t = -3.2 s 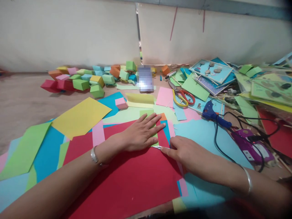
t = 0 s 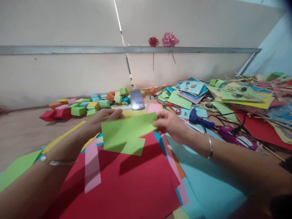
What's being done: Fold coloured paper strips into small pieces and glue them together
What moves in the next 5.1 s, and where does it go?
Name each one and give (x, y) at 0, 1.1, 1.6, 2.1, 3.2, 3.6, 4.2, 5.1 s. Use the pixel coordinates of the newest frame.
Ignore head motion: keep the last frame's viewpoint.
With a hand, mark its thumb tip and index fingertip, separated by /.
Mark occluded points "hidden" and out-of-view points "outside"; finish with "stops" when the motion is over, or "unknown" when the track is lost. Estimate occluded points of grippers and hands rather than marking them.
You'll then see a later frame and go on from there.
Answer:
green paper strip: (129, 129) (150, 163) (152, 157) (153, 154) (148, 144) (148, 147) (148, 158) (150, 142)
right hand: (156, 120)/(158, 117) (165, 137)/(165, 144) (161, 145)/(166, 150) (165, 145)/(161, 148) (162, 134)/(161, 136) (162, 135)/(162, 137) (161, 143)/(158, 142) (165, 131)/(164, 133)

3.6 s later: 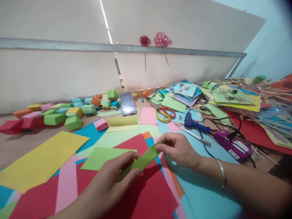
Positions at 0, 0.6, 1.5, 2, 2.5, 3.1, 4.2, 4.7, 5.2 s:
green paper strip: (141, 164) (140, 180) (143, 157) (141, 146) (139, 145) (140, 158) (136, 183) (139, 181) (140, 181)
left hand: (140, 165)/(141, 168) (150, 184)/(156, 200) (143, 159)/(139, 177) (127, 148)/(131, 151) (129, 145)/(129, 149) (129, 160)/(125, 164) (123, 185)/(120, 192) (121, 185)/(123, 193) (135, 184)/(125, 197)
right hand: (157, 147)/(157, 149) (155, 159)/(152, 158) (160, 142)/(159, 145) (160, 141)/(157, 144) (163, 137)/(161, 142) (163, 147)/(161, 150) (161, 166)/(160, 171) (159, 169)/(162, 168) (154, 165)/(155, 171)

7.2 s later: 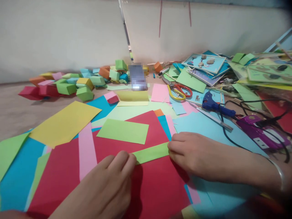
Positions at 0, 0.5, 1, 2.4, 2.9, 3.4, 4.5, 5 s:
green paper strip: (147, 155) (148, 155) (148, 154) (150, 134) (149, 127) (146, 140) (147, 146) (148, 147)
right hand: (172, 159)/(179, 164) (176, 162)/(183, 167) (173, 151)/(179, 162) (178, 121)/(170, 113) (172, 120)/(171, 125) (165, 136)/(161, 135) (161, 139)/(160, 139) (161, 141)/(159, 141)

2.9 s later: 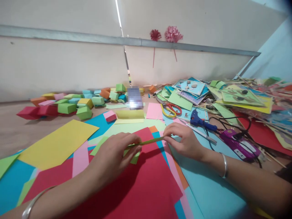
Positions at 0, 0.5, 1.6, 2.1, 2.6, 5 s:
green paper strip: (145, 143) (142, 157) (142, 162) (143, 163) stops
left hand: (139, 146)/(138, 149) (131, 156)/(133, 157) (130, 163)/(127, 170) (133, 165)/(132, 172) (135, 165)/(137, 174) unknown
right hand: (164, 136)/(164, 141) (159, 151)/(155, 150) (155, 154)/(154, 155) (155, 156)/(154, 156) (155, 159)/(155, 160) (160, 159)/(164, 164)

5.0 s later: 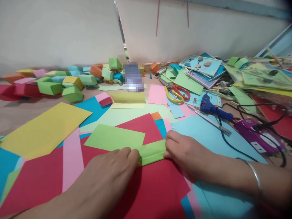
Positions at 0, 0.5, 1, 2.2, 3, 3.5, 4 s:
green paper strip: (147, 153) (146, 154) (151, 153) (154, 152) (148, 154) (150, 151) (156, 149)
right hand: (164, 151)/(169, 156) (165, 149)/(169, 158) (174, 142)/(174, 153) (178, 170)/(182, 175) (179, 173)/(185, 179) (170, 178)/(170, 178) (169, 141)/(168, 147)

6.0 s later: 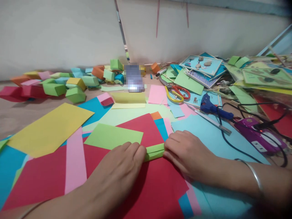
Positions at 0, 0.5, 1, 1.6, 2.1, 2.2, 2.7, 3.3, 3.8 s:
left hand: (131, 169)/(148, 159) (130, 154)/(139, 161) (132, 152)/(138, 160) (149, 157)/(150, 164) (150, 155)/(152, 163) (149, 156)/(152, 163) (144, 160)/(152, 165) (142, 162)/(149, 169) (144, 163)/(149, 168)
right hand: (164, 151)/(169, 156) (165, 150)/(168, 154) (165, 149)/(169, 153) (168, 171)/(165, 168) (179, 169)/(181, 174) (179, 162)/(181, 172) (174, 150)/(176, 156) (170, 146)/(175, 151) (169, 149)/(176, 151)

